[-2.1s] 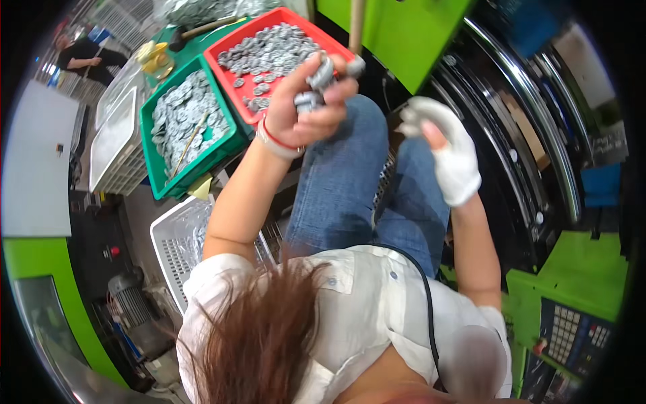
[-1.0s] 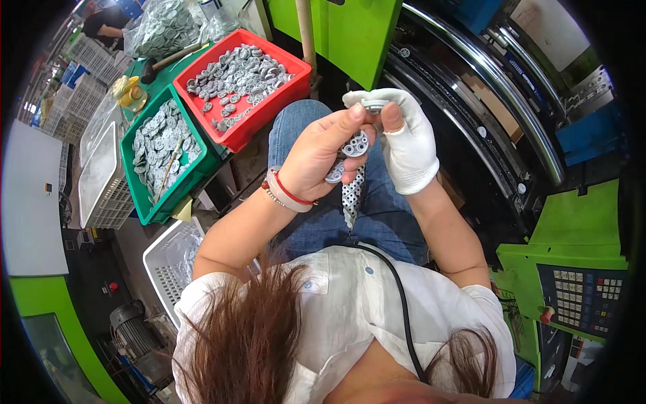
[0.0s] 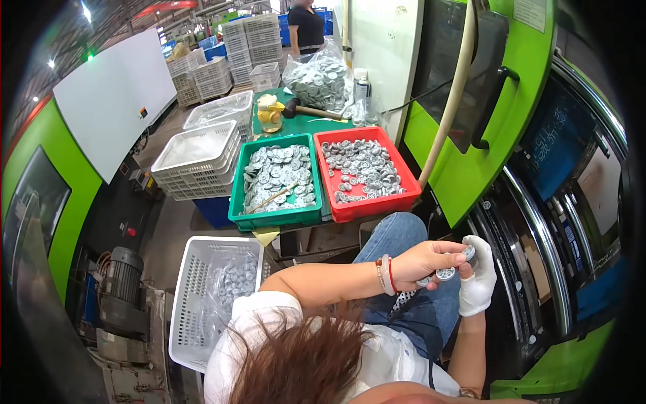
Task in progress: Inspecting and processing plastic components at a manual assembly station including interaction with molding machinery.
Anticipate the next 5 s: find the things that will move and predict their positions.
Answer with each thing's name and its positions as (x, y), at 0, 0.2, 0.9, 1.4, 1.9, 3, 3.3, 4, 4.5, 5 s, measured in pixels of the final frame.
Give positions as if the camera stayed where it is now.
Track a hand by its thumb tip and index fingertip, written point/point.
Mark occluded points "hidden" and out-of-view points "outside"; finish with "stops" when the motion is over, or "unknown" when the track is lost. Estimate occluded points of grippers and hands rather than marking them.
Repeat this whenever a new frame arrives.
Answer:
handful of small grey plastic wheels: (438, 276) (437, 275) (432, 276) (423, 272) (418, 271) (424, 281) (429, 283) (430, 299) (437, 288) (451, 190)
small grey plastic wheel: (468, 252) (467, 254) (460, 259) (448, 255) (442, 254) (449, 267) (469, 266) (446, 260) (465, 257) (456, 253)
left hand: (464, 255)/(473, 256) (462, 254)/(465, 268) (454, 254)/(454, 262) (443, 250)/(446, 258) (437, 249)/(442, 256) (444, 260)/(447, 267) (449, 261)/(450, 269) (456, 275)/(462, 283) (460, 268)/(461, 277) (461, 202)/(452, 198)
right hand: (459, 264)/(469, 241) (459, 262)/(470, 241) (456, 273)/(468, 243) (443, 269)/(454, 242) (437, 268)/(450, 239) (447, 282)/(458, 251) (467, 283)/(476, 253) (439, 271)/(455, 247) (460, 263)/(474, 246) (457, 252)/(460, 244)

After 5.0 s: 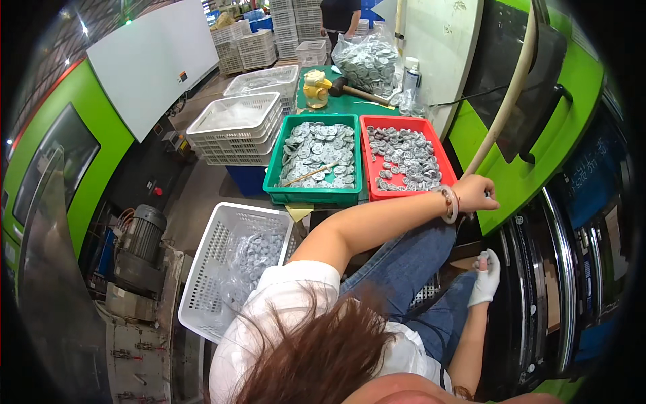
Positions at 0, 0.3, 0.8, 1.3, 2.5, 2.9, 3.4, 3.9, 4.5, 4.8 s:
small grey plastic wheel: (481, 260) (467, 263) (472, 262) (476, 264) hidden (476, 265) (477, 265) (480, 268) (550, 272) (582, 246)
left hand: (497, 207)/(488, 201) (476, 223)/(470, 216) (472, 227)/(463, 219) (474, 226)/(463, 218) (478, 225)/(471, 216) (469, 220)/(461, 212) (467, 220)/(458, 213) (469, 220)/(460, 214) (478, 237)/(474, 232) (482, 247)/(478, 241)
right hand: (483, 258)/(487, 251) (467, 264)/(471, 257) (471, 264)/(476, 256) (473, 266)/(480, 258) (473, 267)/(479, 259) (471, 267)/(478, 259) (472, 268)/(479, 260) (476, 270)/(482, 261) (556, 276)/(561, 267) unknown

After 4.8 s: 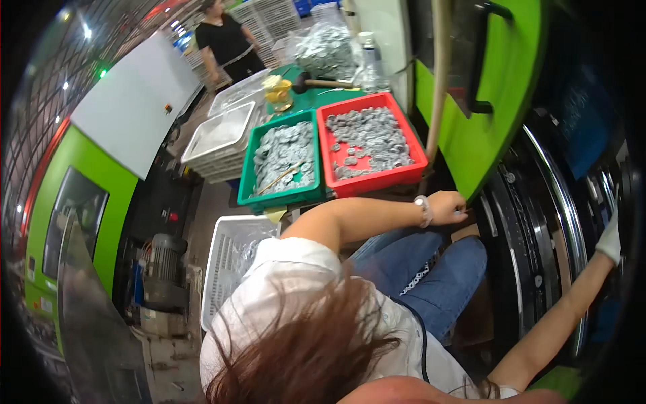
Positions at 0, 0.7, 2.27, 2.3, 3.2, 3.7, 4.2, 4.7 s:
left hand: (463, 217)/(459, 211) (459, 226)/(457, 220) (454, 220)/(450, 213) (454, 220)/(450, 213) (455, 221)/(450, 215) (458, 224)/(456, 217) (448, 223)/(446, 217) (438, 233)/(438, 227)

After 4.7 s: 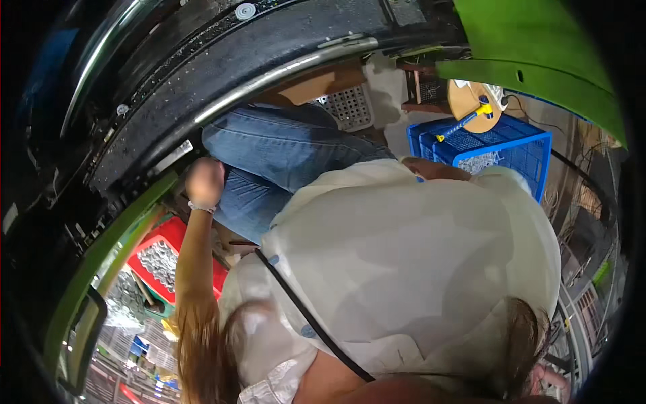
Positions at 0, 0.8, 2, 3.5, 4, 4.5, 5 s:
handful of small grey plastic wheels: hidden hidden (106, 241) (206, 262) (206, 254) stops
left hand: (222, 164)/(215, 168) (255, 180)/(248, 185) (62, 235)/(76, 208) (182, 252)/(188, 244) (179, 242)/(186, 233) (187, 247)/(193, 239) (185, 242)/(192, 233)
right hand: (402, 174)/(401, 179) (331, 110)/(325, 112) (59, 239)/(48, 222) unknown

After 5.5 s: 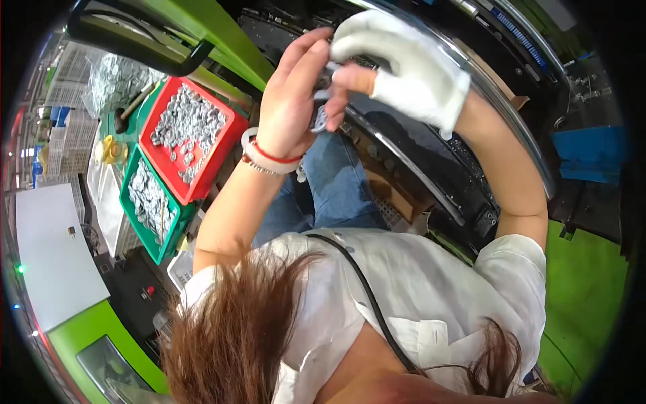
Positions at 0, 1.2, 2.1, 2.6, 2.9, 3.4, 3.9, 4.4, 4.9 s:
handful of small grey plastic wheels: (322, 106) (344, 104) (257, 175) (266, 173) (293, 155) (324, 139) (314, 152) (315, 160) hidden
small grey plastic wheel: (332, 71) (360, 52) outside outside hidden hidden hidden hidden hidden
small grey plastic wheel: hidden hidden hidden hidden hidden hidden (353, 92) (350, 105) outside
left hand: (316, 47)/(336, 38) (347, 52)/(360, 73) (251, 140)/(267, 150) (267, 142)/(277, 147) (302, 139)/(304, 127) (341, 78)/(346, 70) (327, 81)/(349, 87) (324, 99)/(336, 93) (141, 71)/(136, 58)
right hand: (354, 64)/(344, 42) (372, 63)/(366, 40) outside outside outside (333, 103)/(320, 67) (338, 121)/(326, 62) (371, 111)/(348, 70) unknown

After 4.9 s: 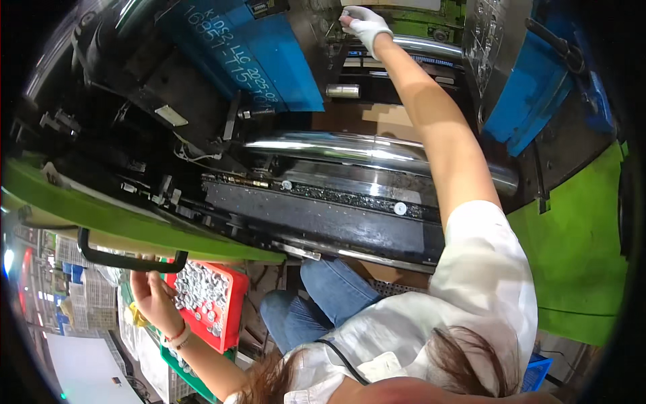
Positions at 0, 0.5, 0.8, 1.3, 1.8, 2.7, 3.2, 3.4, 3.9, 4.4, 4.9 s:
handful of small grey plastic wheels: hidden hidden hidden hidden hidden (272, 234) (263, 269) (257, 290) (255, 302) (264, 301) (264, 305)
small grey plastic wheel: hidden hidden hidden hidden hidden (271, 202) (328, 16) outside outside stops
left hand: (147, 269)/(139, 257) (153, 274)/(142, 263) (154, 275)/(141, 264) (156, 270)/(143, 258) (202, 275)/(203, 262) (257, 204)/(277, 208) (247, 241)/(264, 225) (241, 267)/(257, 258) (242, 280)/(255, 273) (255, 281)/(265, 274) (255, 284)/(265, 279)
right hand: (343, 17)/(344, 10) (335, 16)/(336, 10) (332, 18)/(337, 9) (339, 24)/(338, 13) (259, 249)/(250, 233) (279, 209)/(265, 192) (325, 22)/(323, 10) outside outside stops

